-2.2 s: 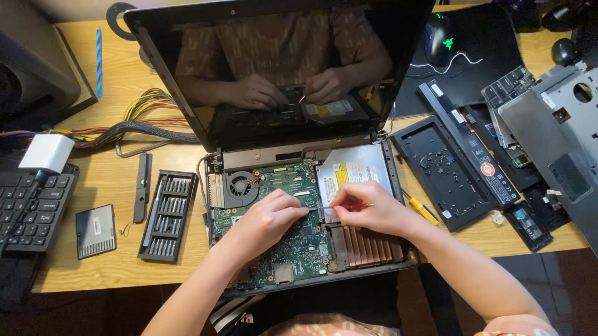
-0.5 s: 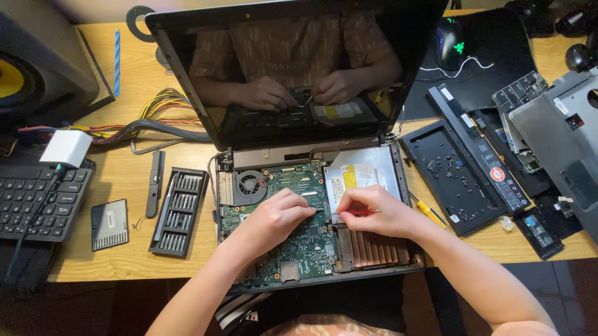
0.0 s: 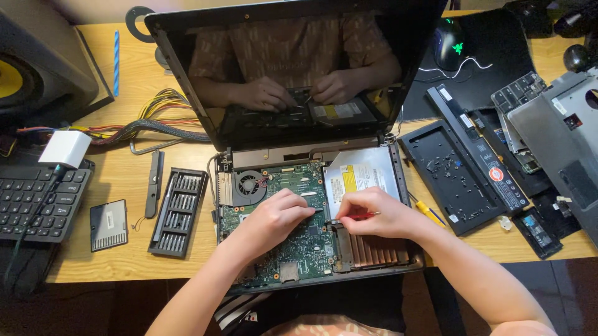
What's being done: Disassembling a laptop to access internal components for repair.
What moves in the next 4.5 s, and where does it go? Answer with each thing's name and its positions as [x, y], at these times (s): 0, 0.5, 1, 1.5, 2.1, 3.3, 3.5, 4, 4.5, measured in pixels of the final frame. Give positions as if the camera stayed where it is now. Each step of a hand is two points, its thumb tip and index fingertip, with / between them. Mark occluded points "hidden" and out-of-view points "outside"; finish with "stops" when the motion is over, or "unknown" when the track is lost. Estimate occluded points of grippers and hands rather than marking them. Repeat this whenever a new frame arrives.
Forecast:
thin red screwdriver: [357, 217] [356, 212] [354, 213] [355, 216] [357, 210] [356, 204] [356, 206] [357, 209] [360, 210]
right hand: [343, 224]/[342, 221] [343, 219]/[340, 215] [342, 218]/[341, 215] [342, 223]/[341, 219] [339, 213]/[338, 216] [342, 202]/[340, 209] [343, 202]/[341, 211] [343, 205]/[342, 213] [343, 208]/[344, 214]

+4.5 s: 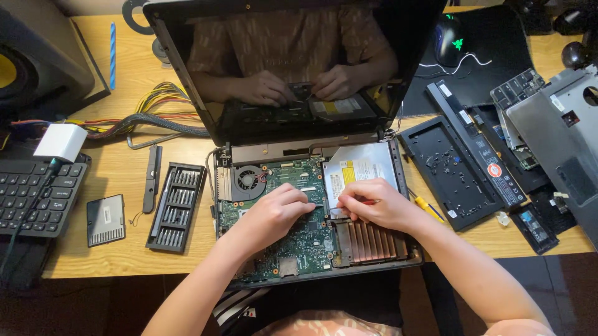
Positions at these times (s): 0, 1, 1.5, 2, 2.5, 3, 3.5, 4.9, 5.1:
thin red screwdriver: [359, 204] [358, 207] [358, 206] [401, 190] [347, 194] [343, 187] [353, 181] hidden hidden
left hand: [300, 215]/[310, 208] [301, 216]/[310, 209] [302, 216]/[310, 209] [289, 212]/[297, 201] [329, 229]/[331, 195] [333, 237]/[332, 195] [331, 228]/[334, 192] [329, 229]/[330, 199] [327, 230]/[328, 199]
right hand: [342, 202]/[343, 209] [339, 206]/[342, 211] [339, 203]/[340, 207] [385, 184]/[375, 186] [349, 200]/[339, 190] [347, 204]/[337, 192] [355, 197]/[347, 189] [310, 165]/[324, 164] [301, 170]/[317, 168]

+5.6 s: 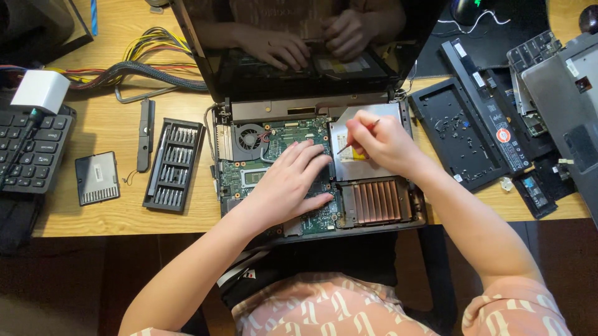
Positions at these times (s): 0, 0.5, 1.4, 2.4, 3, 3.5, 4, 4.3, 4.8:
thin red screwdriver: [359, 135] [356, 138] [351, 142] [403, 123] hidden hidden hidden hidden [442, 62]
silver optical drive with yellow label: [368, 141] [368, 141] [367, 143] [381, 142] stops
left hand: [330, 197]/[328, 156] [330, 197]/[327, 158] [327, 196]/[338, 168] [326, 195]/[338, 167] [331, 190]/[334, 168] [335, 182]/[333, 166] [331, 184]/[331, 166] [324, 190]/[333, 163] [335, 170]/[347, 133]
right hand: [350, 124]/[354, 141] [323, 144]/[335, 144] [339, 135]/[341, 145] [400, 102]/[390, 129] [435, 169]/[435, 165] [432, 179]/[437, 174] [461, 176]/[464, 172] [453, 110]/[463, 107] [436, 88]/[440, 86]

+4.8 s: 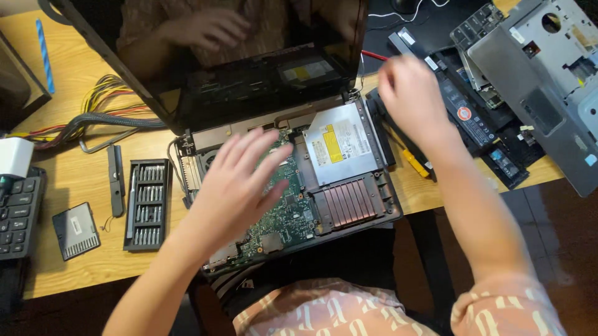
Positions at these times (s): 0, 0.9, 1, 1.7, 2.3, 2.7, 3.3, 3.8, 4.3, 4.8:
silver optical drive with yellow label: [343, 144] [330, 148] [330, 147] [332, 137] [337, 131] [337, 130] [338, 130] [340, 135] [339, 140] [338, 141]
open laptop with exposed motherboard: [269, 124] [268, 123] [265, 124] [268, 114] [272, 113] [271, 112] [272, 114] [274, 118] stops
left hand: [288, 184]/[290, 146] outside outside outside outside outside outside outside outside unknown
right hand: [381, 80]/[386, 77] [367, 148]/[376, 149] [365, 146]/[375, 148] [374, 131]/[371, 122] [370, 127]/[365, 112] [350, 125]/[362, 104] [345, 127]/[367, 85] [354, 125]/[363, 91] [372, 115]/[366, 111] [370, 114]/[365, 108]

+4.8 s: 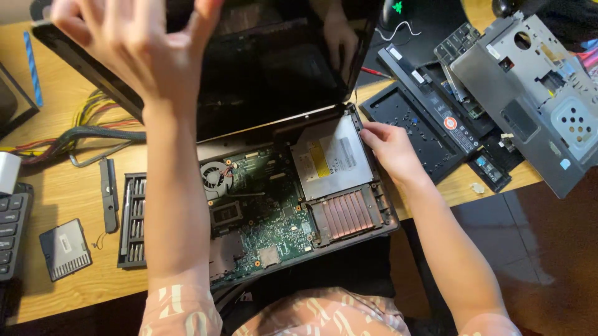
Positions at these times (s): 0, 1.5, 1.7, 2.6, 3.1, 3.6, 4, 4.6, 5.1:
silver optical drive with yellow label: [332, 158] [328, 159] [328, 157] [332, 156] [335, 159] [345, 157] [353, 156] [361, 158] [390, 151]
right hand: [362, 132]/[357, 126] [359, 130]/[354, 120] [364, 126]/[354, 127] [374, 123]/[354, 120] [343, 143]/[345, 137] [366, 125]/[362, 132] [380, 124]/[368, 130] [381, 131]/[371, 133] [406, 124]/[399, 118]

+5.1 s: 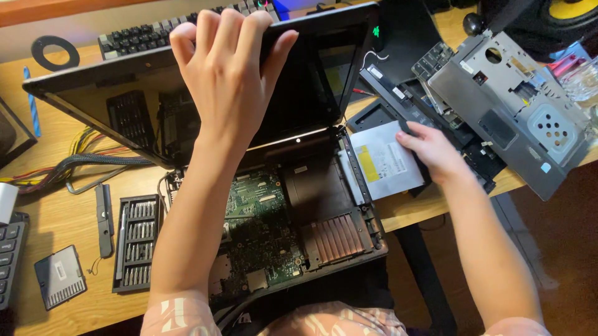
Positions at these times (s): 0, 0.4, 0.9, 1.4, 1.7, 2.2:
silver optical drive with yellow label: [383, 162] [420, 145] [511, 162] [494, 141] [489, 119] [507, 107]
open laptop with exposed motherboard: [259, 159] [258, 158] [289, 160] [283, 163] stops
left hand: [283, 37]/[260, 26] [290, 43]/[270, 30] [277, 59]/[264, 46] [271, 58]/[253, 45] [277, 58]/[262, 44] [283, 48]/[271, 22]
right hand: [396, 136]/[390, 129] [443, 122]/[434, 117] [560, 158]/[550, 154] [542, 136]/[537, 131] [534, 116]/[531, 112] [539, 113]/[551, 104]

